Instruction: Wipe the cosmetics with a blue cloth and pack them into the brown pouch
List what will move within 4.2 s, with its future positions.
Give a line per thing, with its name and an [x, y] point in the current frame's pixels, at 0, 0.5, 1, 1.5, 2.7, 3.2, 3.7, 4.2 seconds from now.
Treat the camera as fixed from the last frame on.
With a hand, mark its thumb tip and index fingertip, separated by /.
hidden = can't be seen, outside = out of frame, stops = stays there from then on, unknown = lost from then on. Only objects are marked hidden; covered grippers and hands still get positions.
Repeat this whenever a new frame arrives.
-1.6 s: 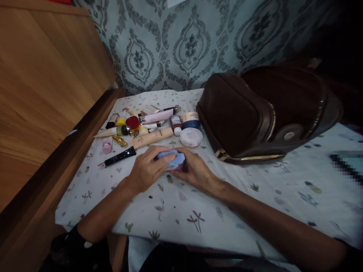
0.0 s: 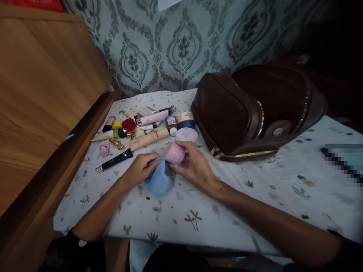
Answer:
pink cosmetic jar: [175, 154] [170, 159] [169, 161] [170, 157] [167, 154] [170, 161] [168, 155] [166, 157]
blue cloth: [160, 178] [160, 170] [162, 173] [160, 170] [163, 169] [158, 168] [165, 170] [167, 173]
left hand: [164, 160]/[159, 169] [163, 161]/[162, 146] [165, 163]/[166, 156] [167, 167]/[164, 147] [167, 164]/[163, 144] [162, 156]/[164, 153] [172, 171]/[164, 144] [165, 168]/[163, 153]
right hand: [172, 162]/[173, 146] [169, 169]/[167, 148] [171, 170]/[168, 160] [167, 168]/[168, 155] [172, 158]/[168, 152] [164, 173]/[168, 158] [171, 157]/[166, 153] [168, 161]/[165, 157]

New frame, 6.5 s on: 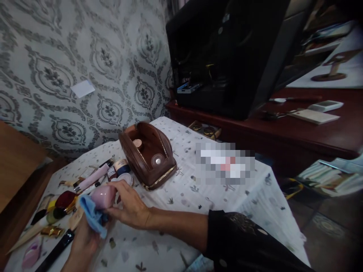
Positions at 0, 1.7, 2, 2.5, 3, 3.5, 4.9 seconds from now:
pink cosmetic jar: [104, 197] [131, 148] [134, 148] [139, 140] [146, 131] [143, 143] hidden
blue cloth: hidden [129, 174] [137, 172] [134, 171] [127, 196] stops
right hand: [102, 214]/[104, 185] [127, 155]/[133, 135] [131, 151]/[135, 135] [142, 138]/[139, 134] [149, 126]/[146, 130] [142, 148]/[143, 141] [136, 147]/[139, 143]

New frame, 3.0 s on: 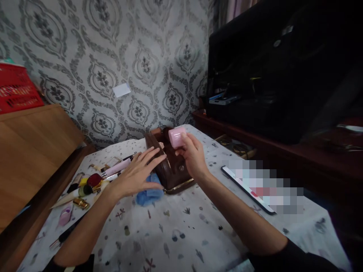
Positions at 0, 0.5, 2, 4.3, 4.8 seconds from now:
pink cosmetic jar: [178, 137] [167, 147] hidden hidden hidden
left hand: [162, 185]/[166, 156] [161, 169]/[163, 155] [159, 171]/[159, 157] unknown
right hand: [183, 133]/[177, 136] [165, 152]/[168, 145] [158, 149]/[162, 146] [131, 199]/[126, 192] [139, 199]/[137, 193]

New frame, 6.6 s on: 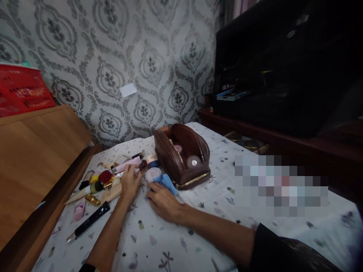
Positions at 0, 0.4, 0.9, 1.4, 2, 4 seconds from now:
foundation bottle with black cap: [87, 179] [87, 179] [87, 179] [87, 179] [87, 179] [80, 178]
small dark red bottle with white cap: [142, 166] [140, 174] [140, 183] [142, 175] stops
left hand: [138, 171]/[139, 169] [137, 174]/[138, 174] [146, 196]/[148, 194] [141, 196]/[146, 190] [124, 188]/[128, 181] [84, 177]/[74, 179]
right hand: [150, 199]/[147, 199] [151, 198]/[144, 187] [153, 196]/[144, 184] [154, 192]/[146, 189] [158, 194]/[149, 197] [152, 209]/[146, 211]

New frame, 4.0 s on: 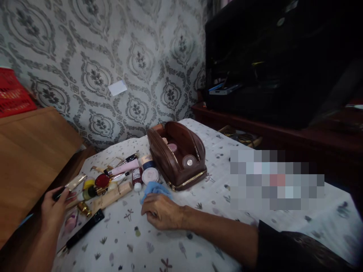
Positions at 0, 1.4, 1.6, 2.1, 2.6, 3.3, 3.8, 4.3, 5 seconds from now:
blue cloth: [154, 190] [157, 204] [159, 208] [126, 198] [135, 200] [137, 206] [143, 193] [144, 206] [135, 201]
foundation bottle with black cap: [69, 187] [155, 181] [156, 179] [148, 193] [148, 192] [147, 192] [147, 190] [151, 188] [145, 202]
left hand: [73, 186]/[62, 189] [153, 205]/[152, 206] [169, 215]/[167, 200] [120, 189]/[121, 190] [134, 204]/[135, 205] [132, 214]/[135, 218] [139, 199]/[142, 195] [143, 211]/[143, 209] [134, 197]/[132, 193]
right hand: [149, 214]/[142, 218] [145, 185]/[150, 179] [146, 184]/[150, 178] [141, 196]/[144, 190] [141, 197]/[147, 190] [144, 189]/[147, 180] [145, 189]/[143, 175] [146, 189]/[145, 176] [140, 204]/[140, 184]

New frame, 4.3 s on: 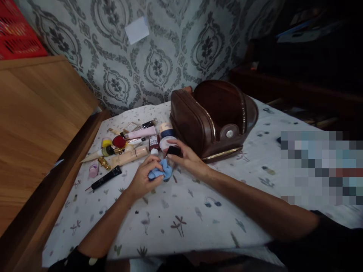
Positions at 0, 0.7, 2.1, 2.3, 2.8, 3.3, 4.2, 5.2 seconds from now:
blue cloth: [161, 171] [151, 164] hidden [155, 173] [156, 174] [153, 177] [141, 159] [153, 167]
foundation bottle with black cap: [171, 156] [163, 167] [166, 164] [162, 167] [161, 164] [159, 170] [168, 155] [213, 87]
left hand: [162, 175]/[162, 173] [153, 161]/[151, 157] unknown
right hand: [168, 156]/[166, 143] [161, 169]/[159, 150] [165, 154]/[161, 158] [160, 157]/[157, 156] [166, 169]/[159, 165] [155, 179]/[160, 177] [165, 156]/[163, 152] [225, 91]/[223, 47]

